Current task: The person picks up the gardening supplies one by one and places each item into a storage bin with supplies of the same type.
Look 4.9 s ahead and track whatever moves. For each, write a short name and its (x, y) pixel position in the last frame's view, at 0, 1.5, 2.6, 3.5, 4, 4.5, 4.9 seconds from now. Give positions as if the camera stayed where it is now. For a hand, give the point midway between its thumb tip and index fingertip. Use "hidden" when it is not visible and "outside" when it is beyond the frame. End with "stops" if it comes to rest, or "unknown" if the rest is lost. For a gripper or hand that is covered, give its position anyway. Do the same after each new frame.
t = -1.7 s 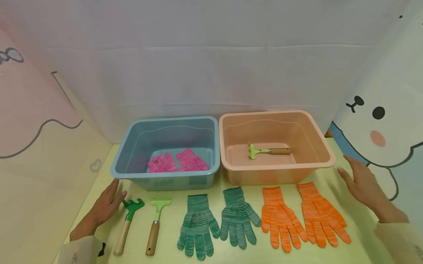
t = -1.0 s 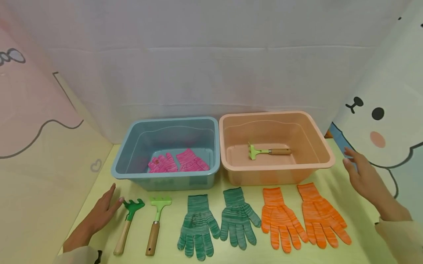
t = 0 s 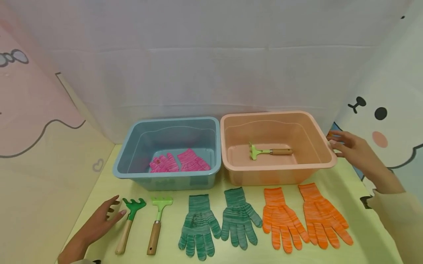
dark green hand rake with pale wooden handle: (129, 223) (128, 224) (129, 222) (145, 218) (154, 218) (163, 218) (172, 217)
left hand: (121, 203) (130, 221) (131, 221) (147, 219) (158, 219) (169, 218) (177, 217)

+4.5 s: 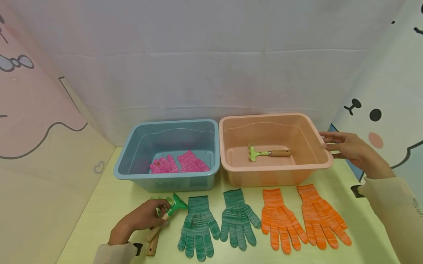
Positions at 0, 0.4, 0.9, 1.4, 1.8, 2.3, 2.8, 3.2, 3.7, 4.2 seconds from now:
dark green hand rake with pale wooden handle: (163, 219) (172, 217) (182, 215) (193, 215) (202, 214) (210, 212) (216, 208) (221, 204) (224, 199) (228, 191)
left hand: (168, 218) (176, 217) (188, 214) (198, 214) (206, 213) (214, 213) (219, 209) (224, 206) (229, 200) (231, 193)

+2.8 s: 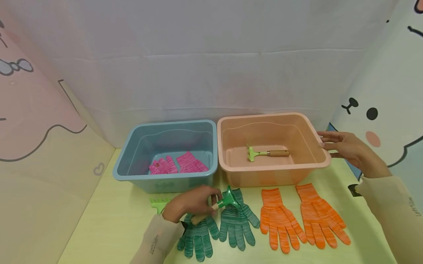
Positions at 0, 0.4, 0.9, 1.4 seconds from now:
dark green hand rake with pale wooden handle: (214, 208) (219, 204) (222, 199) (225, 191)
left hand: (217, 209) (222, 206) (227, 201) (229, 193)

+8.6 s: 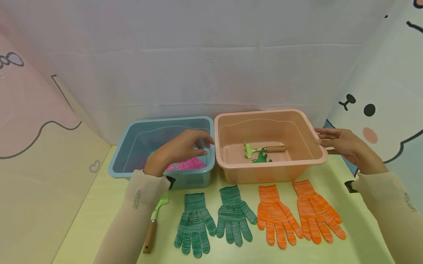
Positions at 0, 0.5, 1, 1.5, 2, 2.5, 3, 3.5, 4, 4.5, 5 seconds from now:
left hand: (210, 150) (204, 153) (198, 157) (186, 163) (178, 174) (169, 190) (163, 206) (153, 212) (151, 215) (155, 216) (155, 217)

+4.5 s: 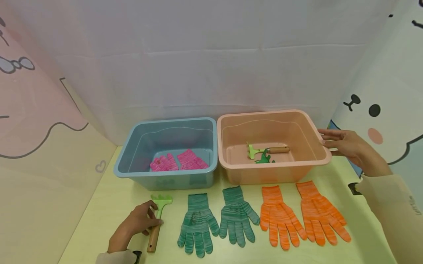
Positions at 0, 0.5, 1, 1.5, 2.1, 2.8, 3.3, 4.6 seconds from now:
light green hand rake with brown wooden handle: (157, 221) (157, 221) (157, 222) (163, 217) (173, 213) (191, 212) (199, 212) (219, 204)
left hand: (159, 216) (159, 217) (158, 219) (164, 215) (178, 210) (193, 210) (203, 208) (224, 201)

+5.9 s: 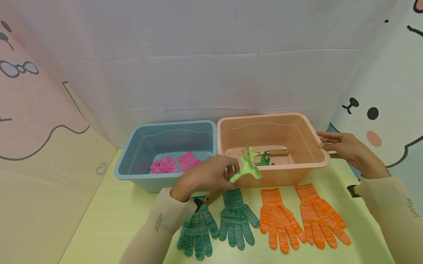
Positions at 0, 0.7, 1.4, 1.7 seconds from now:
light green hand rake with brown wooden handle: (229, 184) (235, 165) (242, 151) (245, 147)
left hand: (234, 183) (239, 162) (246, 149) (248, 145)

